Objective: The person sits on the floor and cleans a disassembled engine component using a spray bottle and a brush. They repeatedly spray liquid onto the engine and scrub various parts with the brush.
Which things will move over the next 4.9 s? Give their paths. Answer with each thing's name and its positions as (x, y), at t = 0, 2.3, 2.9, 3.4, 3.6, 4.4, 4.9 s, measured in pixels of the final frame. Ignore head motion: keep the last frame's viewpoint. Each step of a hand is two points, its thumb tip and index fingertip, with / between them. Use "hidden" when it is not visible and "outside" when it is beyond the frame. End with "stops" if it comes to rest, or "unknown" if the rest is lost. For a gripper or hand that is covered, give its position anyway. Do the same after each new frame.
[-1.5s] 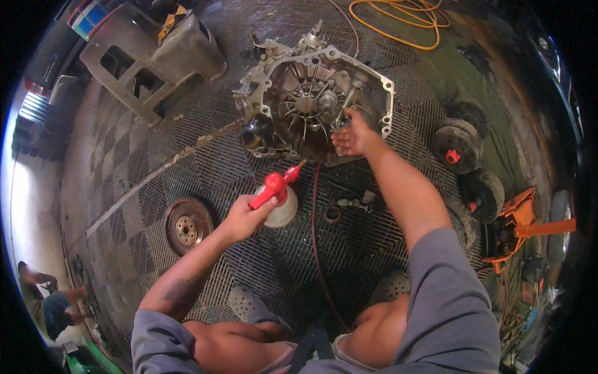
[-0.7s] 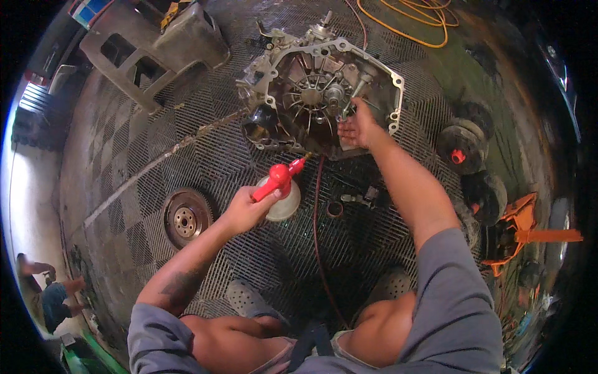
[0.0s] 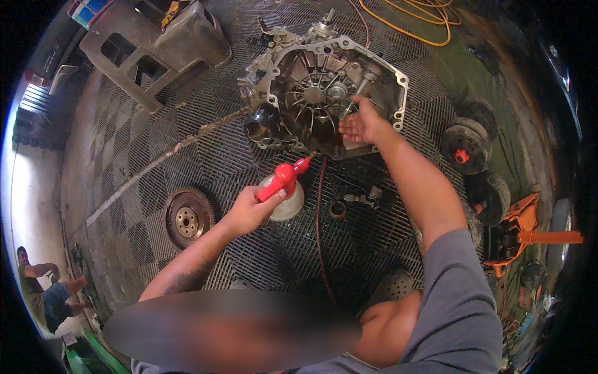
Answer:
white pump spray bottle with red head: (285, 190) (320, 159) (268, 174) (270, 189) (272, 187) (286, 188) (290, 185)
left hand: (283, 192)/(275, 208) (306, 148)/(300, 184) (274, 193)/(264, 193) (274, 206)/(264, 205) (278, 208)/(265, 205) (290, 207)/(280, 204) (296, 200)/(284, 198)
right hand: (351, 96)/(342, 119) (342, 109)/(327, 133) (352, 94)/(337, 118) (347, 100)/(335, 125) (349, 93)/(335, 116) (355, 102)/(340, 128) (340, 126)/(335, 146)

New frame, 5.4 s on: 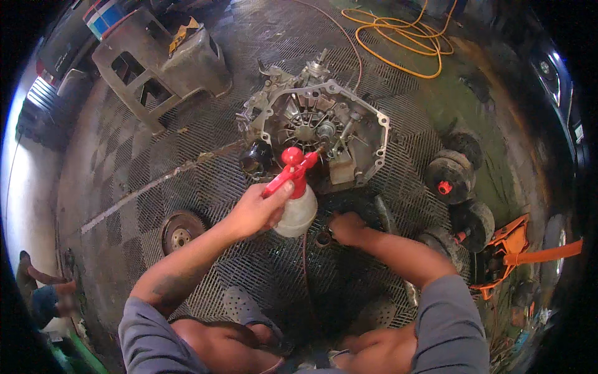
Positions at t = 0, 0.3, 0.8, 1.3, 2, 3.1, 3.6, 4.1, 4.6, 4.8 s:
white pump spray bottle with red head: (295, 193) (296, 188) (311, 178) (304, 182) (290, 197) (291, 182) (287, 191) (289, 191) (282, 188) (281, 188)
black-handled cleaning brush: hidden hidden hidden hidden hidden (350, 144) (351, 142) (346, 140) (338, 130) (314, 127)
left hand: (288, 185)/(283, 210) (284, 173)/(286, 201) (303, 151)/(304, 178) (296, 159)/(294, 188) (299, 199)/(289, 207) (298, 178)/(287, 195) (296, 192)/(291, 196) (297, 192)/(293, 196) (288, 185)/(283, 193) (284, 184)/(278, 193)
right hand: (338, 234)/(337, 228) (338, 238)/(336, 223) (342, 244)/(342, 237) (343, 233)/(346, 222) (348, 218)/(351, 209) (353, 160)/(352, 147) (352, 157)/(355, 142) (347, 147)/(347, 137) (335, 132)/(334, 120) (319, 135)/(313, 121)

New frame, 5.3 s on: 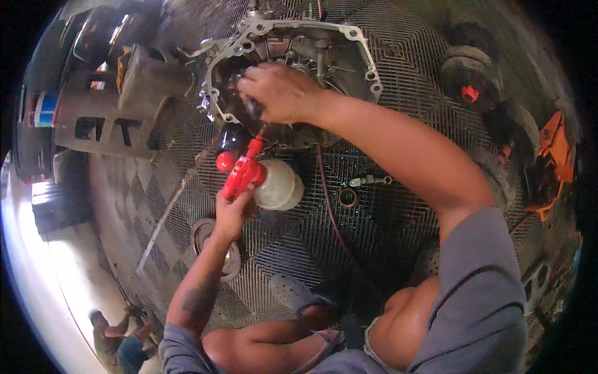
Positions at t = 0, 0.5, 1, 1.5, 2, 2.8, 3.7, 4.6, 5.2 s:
white pump spray bottle with red head: (260, 178) (260, 175) (263, 175) (268, 173) (268, 172) (269, 174) (274, 177) (263, 173) (261, 173)
black-handled cleaning brush: (247, 96) (263, 88) (276, 82) (329, 64) (308, 75) (316, 100) (344, 95) (313, 125) (304, 127)
left hand: (250, 182)/(252, 186) (250, 180)/(251, 186) (260, 181)/(261, 187) (266, 177)/(266, 186) (266, 176)/(265, 185) (267, 179)/(268, 184) (274, 184)/(274, 184) (260, 178)/(260, 184) (256, 178)/(257, 185)
right hand: (254, 107)/(247, 92) (267, 96)/(261, 86) (282, 95)/(275, 85) (325, 86)/(318, 73) (304, 75)/(302, 70) (320, 103)/(316, 96) (345, 106)/(345, 103) (326, 137)/(308, 124) (314, 140)/(298, 128)

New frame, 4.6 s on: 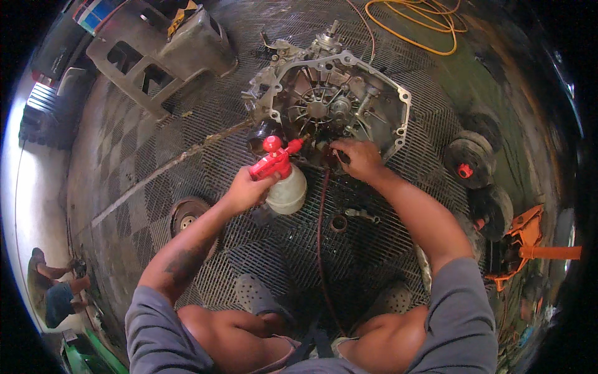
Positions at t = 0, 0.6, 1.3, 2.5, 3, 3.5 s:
black-handled cleaning brush: (335, 151) (326, 150) (361, 144) (376, 117) (369, 136) (356, 156)
right hand: (341, 165)/(330, 149) (330, 164)/(321, 149) (362, 146)/(360, 139) (374, 128)/(370, 117) (369, 135)/(367, 127) (361, 162)/(355, 153)

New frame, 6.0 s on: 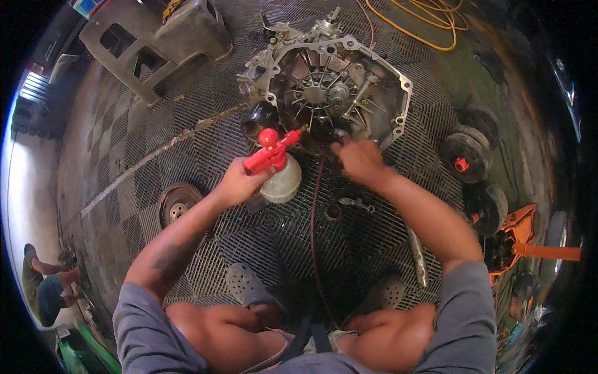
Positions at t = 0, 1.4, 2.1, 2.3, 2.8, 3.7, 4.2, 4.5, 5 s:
black-handled cleaning brush: (338, 137) (357, 126) (356, 127) (349, 123) (367, 121) (362, 132) (377, 107) (376, 112) (375, 117)
left hand: (273, 171)/(270, 173) (272, 166)/(268, 172) (273, 167)/(270, 169) (273, 168)/(270, 170) (278, 167)/(272, 175) (285, 175)/(284, 173) (282, 175)/(281, 173) stops
right hand: (346, 167)/(340, 151) (351, 114)/(362, 119) (352, 114)/(359, 125) (343, 119)/(348, 130) (365, 128)/(365, 119) (364, 135)/(360, 122) (371, 130)/(368, 106) (374, 135)/(369, 113) (377, 131)/(376, 115)

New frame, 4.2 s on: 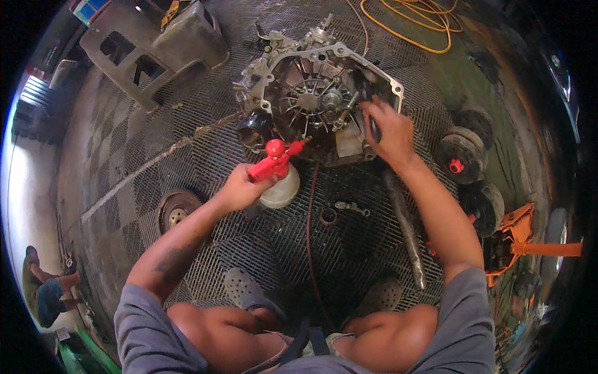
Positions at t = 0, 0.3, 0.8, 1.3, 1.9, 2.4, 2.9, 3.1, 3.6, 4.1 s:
white pump spray bottle with red head: (278, 174) (277, 174) (277, 173) (277, 171) (277, 171) (278, 172) (277, 169) (275, 170) (310, 166) (330, 149)
black-handled cleaning brush: (370, 112) (369, 117) (369, 122) (369, 125) (372, 117) (376, 111) (368, 121) (367, 110) (364, 142) (373, 147)
left hand: (277, 181)/(276, 179) (278, 181)/(275, 181) (277, 178)/(274, 179) (276, 177)/(273, 180) (275, 177)/(274, 179) (277, 179)/(275, 180) (274, 175)/(271, 177) (272, 174)/(270, 177) (300, 148)/(295, 179) (320, 128)/(319, 161)
right hand: (364, 135)/(361, 111) (368, 139)/(362, 118) (371, 136)/(369, 120) (368, 133)/(367, 115) (369, 132)/(368, 110) (369, 123)/(366, 111) (367, 119)/(370, 105) (367, 129)/(367, 106) (362, 149)/(361, 140) (372, 155)/(371, 147)

